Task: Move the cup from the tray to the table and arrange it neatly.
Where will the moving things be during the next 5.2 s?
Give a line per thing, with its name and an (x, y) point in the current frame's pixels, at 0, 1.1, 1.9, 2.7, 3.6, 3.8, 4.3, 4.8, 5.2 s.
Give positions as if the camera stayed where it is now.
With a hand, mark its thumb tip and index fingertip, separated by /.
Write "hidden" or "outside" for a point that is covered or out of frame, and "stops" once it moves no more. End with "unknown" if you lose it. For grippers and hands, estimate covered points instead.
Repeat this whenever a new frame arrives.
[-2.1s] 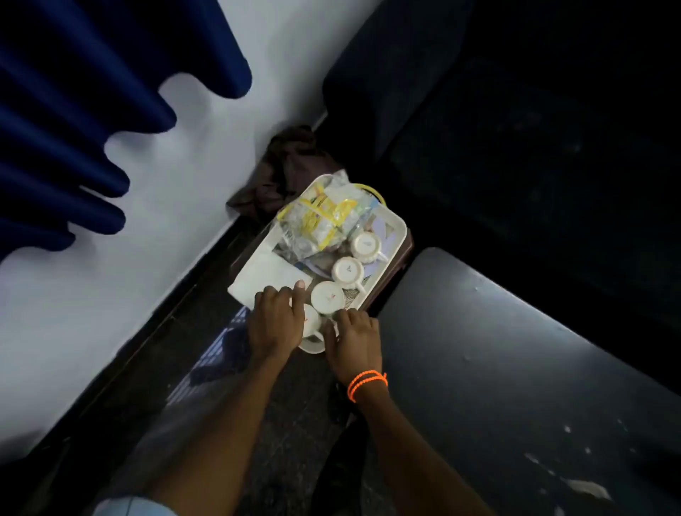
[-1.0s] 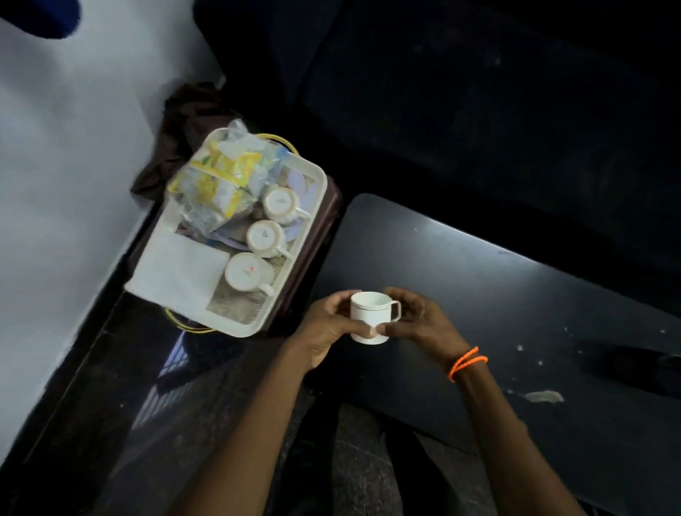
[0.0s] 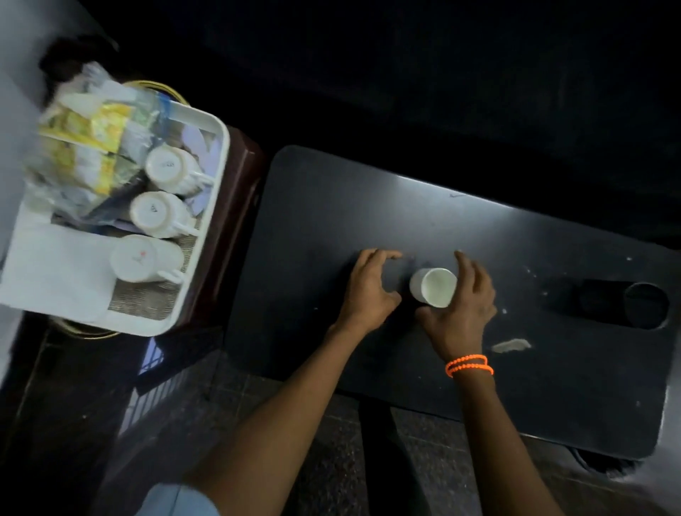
plain white mug: (146, 260) (176, 283) (408, 308) stops
white fluted teacup: (160, 215) (160, 215) (160, 215) (158, 212) (305, 267) (361, 274) (380, 282) stops
left hand: (391, 296)/(397, 259) (167, 296)/(187, 281) (401, 327)/(414, 292) (163, 200)/(139, 190) (325, 300)/(299, 250) (372, 301)/(361, 258) (382, 305)/(379, 260) (195, 200)/(176, 188) (130, 142)/(143, 151)
right hand: (420, 313)/(456, 258) (187, 291)/(201, 282) (402, 331)/(422, 317) (248, 270)/(253, 270) (335, 261)/(334, 249) (383, 263)/(378, 253) (401, 264)/(390, 256) (288, 210)/(280, 199) (171, 157)/(182, 165)

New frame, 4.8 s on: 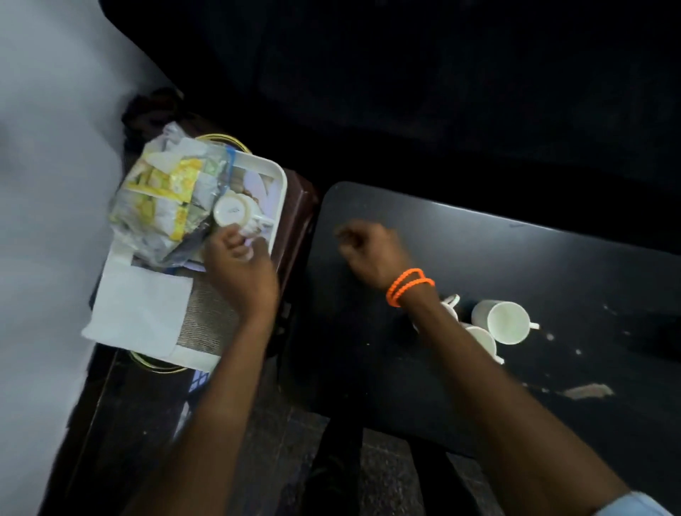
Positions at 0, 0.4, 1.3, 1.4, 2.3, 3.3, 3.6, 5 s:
plain white mug: (502, 320) (502, 320) (502, 320) (502, 320) (502, 320) (502, 320) (502, 320) (529, 363)
plain white mug: (482, 342) (482, 342) (482, 342) (482, 342) (473, 347) (435, 387) (434, 392) (453, 412)
white fluted teacup: (237, 213) (231, 216) (452, 272) (448, 276) stops
left hand: (259, 243)/(241, 232) (205, 194)/(215, 201) (439, 293)/(455, 254) (439, 297)/(454, 256) (443, 348)/(441, 346) (404, 365)/(426, 359) (405, 373)/(425, 365) (495, 335)/(515, 338)
right hand: (345, 250)/(337, 238) (240, 206)/(247, 211) (473, 289)/(476, 271) (469, 293)/(474, 274) (471, 370)/(481, 346) (429, 415)/(447, 378) (428, 418)/(446, 381) (564, 354)/(535, 362)

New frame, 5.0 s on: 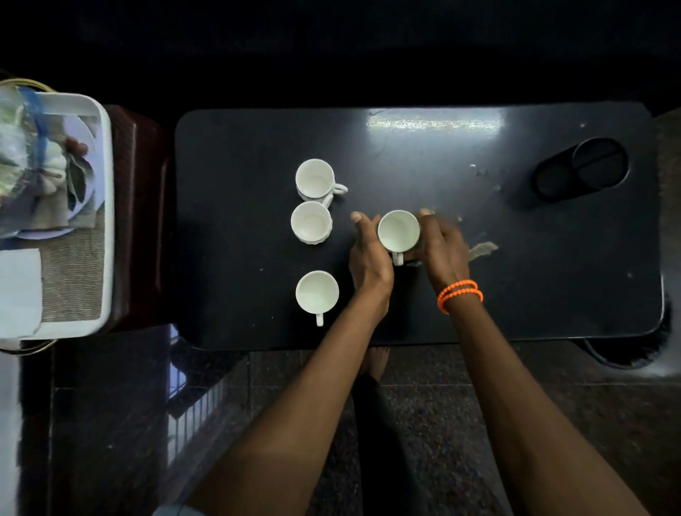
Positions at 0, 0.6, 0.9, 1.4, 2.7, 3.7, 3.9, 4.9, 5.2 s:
plain white mug: (398, 232) (404, 280) (405, 286) (406, 284) (406, 284) (406, 284) (406, 284) (394, 287) (397, 287)
white fluted teacup: (312, 222) (312, 222) (312, 222) (312, 222) (397, 205) stops
white fluted teacup: (316, 180) (316, 180) (316, 180) (316, 180) (316, 180) (320, 200) (316, 200) (312, 208) (312, 208)
left hand: (355, 211)/(387, 216) (361, 263)/(388, 262) (361, 268)/(391, 266) (351, 253)/(374, 254) (377, 158)/(405, 210) (300, 182)/(301, 215) (313, 212)/(292, 192) (345, 304)/(310, 266) (350, 296)/(307, 263)
right hand: (424, 212)/(408, 232) (431, 263)/(410, 267) (430, 272)/(412, 272) (427, 260)/(421, 265) (418, 188)/(401, 195) (318, 219)/(326, 201) (318, 219)/(325, 197) (373, 296)/(403, 270) (373, 293)/(404, 266)

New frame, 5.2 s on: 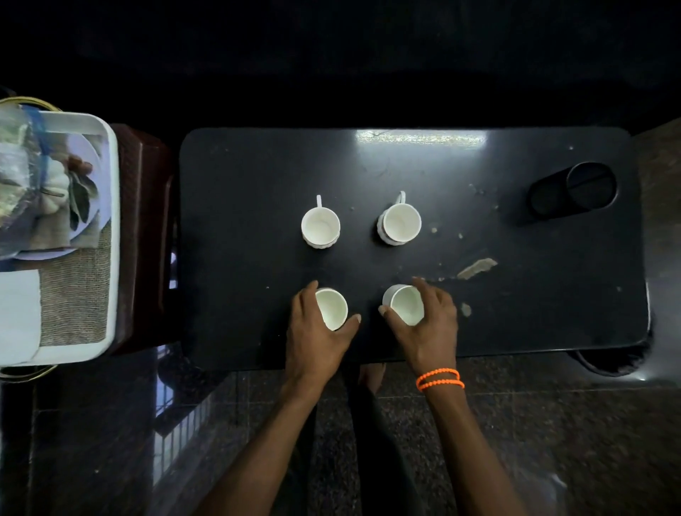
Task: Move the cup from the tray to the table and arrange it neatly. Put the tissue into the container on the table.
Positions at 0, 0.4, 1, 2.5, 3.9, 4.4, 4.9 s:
white tissue: (20, 317) (20, 317) (20, 317) outside (477, 182) (629, 191) (630, 178)
left hand: (359, 314)/(315, 282) (355, 243)/(305, 202) (344, 239)/(321, 195) outside (469, 184)/(461, 174) (610, 198)/(600, 183) (574, 157)/(558, 179)
right hand: (382, 311)/(411, 283) (381, 229)/(416, 209) (376, 229)/(402, 210) outside (487, 210)/(497, 198) (630, 211)/(643, 209) (668, 189)/(652, 198)

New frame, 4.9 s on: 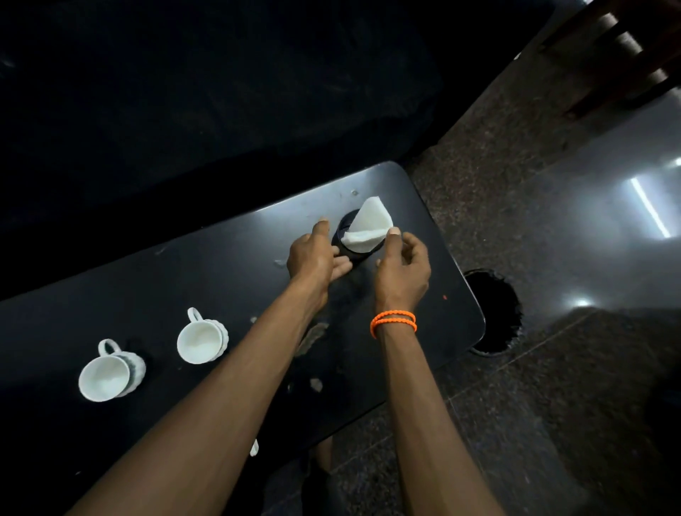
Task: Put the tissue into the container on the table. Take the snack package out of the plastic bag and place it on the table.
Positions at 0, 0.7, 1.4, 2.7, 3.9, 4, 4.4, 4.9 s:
white tissue: (368, 227) (374, 236) (324, 330) (317, 328) stops
black cylindrical container: (351, 236) (358, 245) (311, 335) stops
left hand: (323, 221)/(329, 237) (333, 231)/(342, 229) (273, 333)/(291, 316) (123, 370)/(165, 354) outside outside outside outside
right hand: (394, 229)/(398, 234) (406, 249)/(381, 247) (358, 340)/(333, 337) (231, 384)/(215, 408) outside outside outside outside

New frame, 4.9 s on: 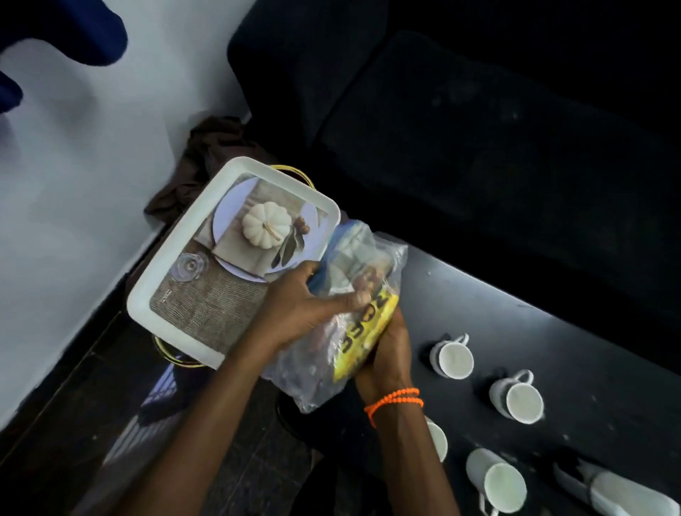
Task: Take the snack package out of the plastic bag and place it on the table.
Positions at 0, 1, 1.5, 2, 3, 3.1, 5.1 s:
clear plastic zip bag: (340, 314) (395, 365) (398, 337) (367, 321) (354, 338) (361, 342) (331, 356)
green snack packet: hidden hidden (357, 303) (358, 308) (374, 268) stops
dark red snack packet: hidden hidden (352, 354) (334, 341) (333, 350) (340, 331) (381, 286)
yellow snack packet: hidden hidden hidden hidden hidden (363, 315) (338, 357)
left hand: (365, 298)/(341, 275) (368, 344)/(369, 339) (329, 324)/(330, 325) (308, 321)/(307, 321) (301, 341)/(299, 342) (302, 345)/(300, 348) (267, 352)/(267, 353)
right hand: (376, 290)/(351, 289) (407, 349)/(394, 357) (366, 325)/(366, 328) (346, 303)/(351, 306) (335, 315)/(339, 307) (328, 342)/(345, 325) (345, 365)/(324, 355)

